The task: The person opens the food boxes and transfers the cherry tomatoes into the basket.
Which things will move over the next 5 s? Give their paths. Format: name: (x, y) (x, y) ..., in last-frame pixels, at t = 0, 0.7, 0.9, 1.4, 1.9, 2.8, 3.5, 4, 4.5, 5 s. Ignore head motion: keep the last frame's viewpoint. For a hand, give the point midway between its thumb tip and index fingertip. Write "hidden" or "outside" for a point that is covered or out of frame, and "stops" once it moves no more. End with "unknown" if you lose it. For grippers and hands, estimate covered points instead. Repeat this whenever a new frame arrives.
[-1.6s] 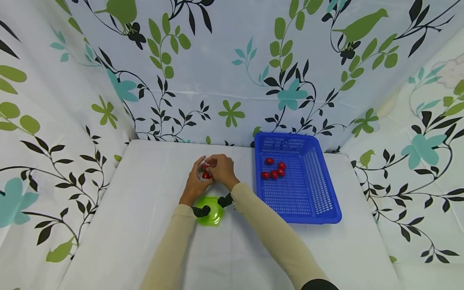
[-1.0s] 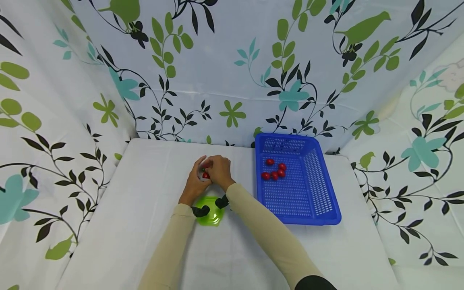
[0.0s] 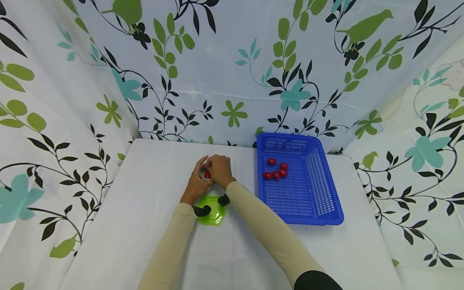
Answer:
dark red cherry tomato: hidden (211, 165) (212, 164) (220, 160) (232, 157) (264, 158) (272, 163) (270, 165) (268, 168) (266, 168)
right hand: (203, 167) (209, 163) (211, 162) (219, 157) (232, 153) (265, 155) (272, 160) (270, 163) (269, 164) (257, 153)

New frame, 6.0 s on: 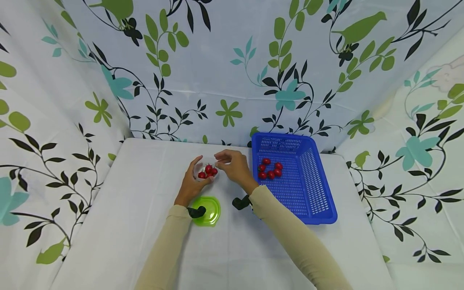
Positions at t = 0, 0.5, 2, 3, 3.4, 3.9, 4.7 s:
red cherry tomato: (202, 175) (202, 175) (199, 175) (201, 172) (204, 168) (211, 162) (226, 154)
right hand: (212, 160) (202, 166) (196, 173) (196, 172) (200, 167) (207, 162) (221, 154)

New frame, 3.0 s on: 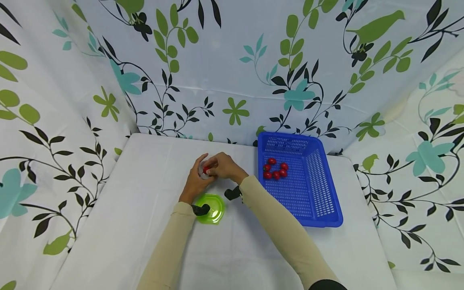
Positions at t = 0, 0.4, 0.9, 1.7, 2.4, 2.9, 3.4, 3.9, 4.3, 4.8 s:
red cherry tomato: (207, 170) (209, 166) (216, 160) (232, 152) (248, 150) (268, 148) (280, 150) (282, 156) (280, 161) (276, 163)
right hand: (202, 170) (205, 165) (212, 160) (227, 153) (245, 149) (265, 147) (277, 150) (280, 156) (277, 161) (274, 164)

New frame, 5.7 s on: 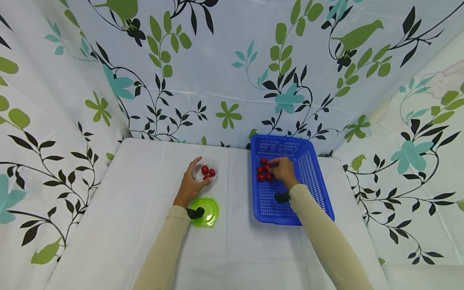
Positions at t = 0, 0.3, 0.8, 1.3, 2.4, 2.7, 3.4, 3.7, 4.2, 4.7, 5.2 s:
red cherry tomato: (205, 170) (205, 170) (205, 170) (205, 170) (204, 171) (200, 173) (199, 174) (198, 173) (202, 170) (210, 164) (220, 161)
right hand: (266, 167) (265, 159) (245, 149) (214, 157) (199, 165) (197, 169) (194, 172) (194, 173) (197, 170) (206, 164) (216, 161)

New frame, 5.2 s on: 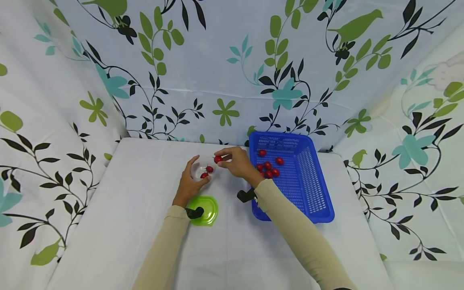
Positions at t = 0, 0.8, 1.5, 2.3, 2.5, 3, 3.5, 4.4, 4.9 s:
red cherry tomato: (218, 160) (244, 154) (266, 153) (277, 161) (276, 162) (275, 166) (275, 167) hidden hidden
right hand: (213, 159) (240, 154) (263, 154) (274, 161) (275, 163) (274, 166) (274, 167) (261, 154) (233, 153)

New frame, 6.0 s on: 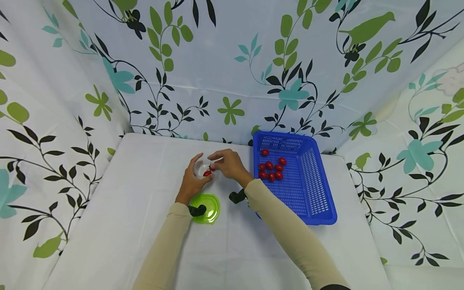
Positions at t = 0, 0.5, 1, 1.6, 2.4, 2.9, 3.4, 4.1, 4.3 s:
red cherry tomato: (207, 173) (207, 173) (206, 174) (200, 172) (199, 169) (205, 161) (219, 156) (243, 154) (247, 155)
right hand: (207, 162) (204, 166) (201, 168) (197, 169) (194, 168) (200, 161) (215, 155) (238, 154) (243, 154)

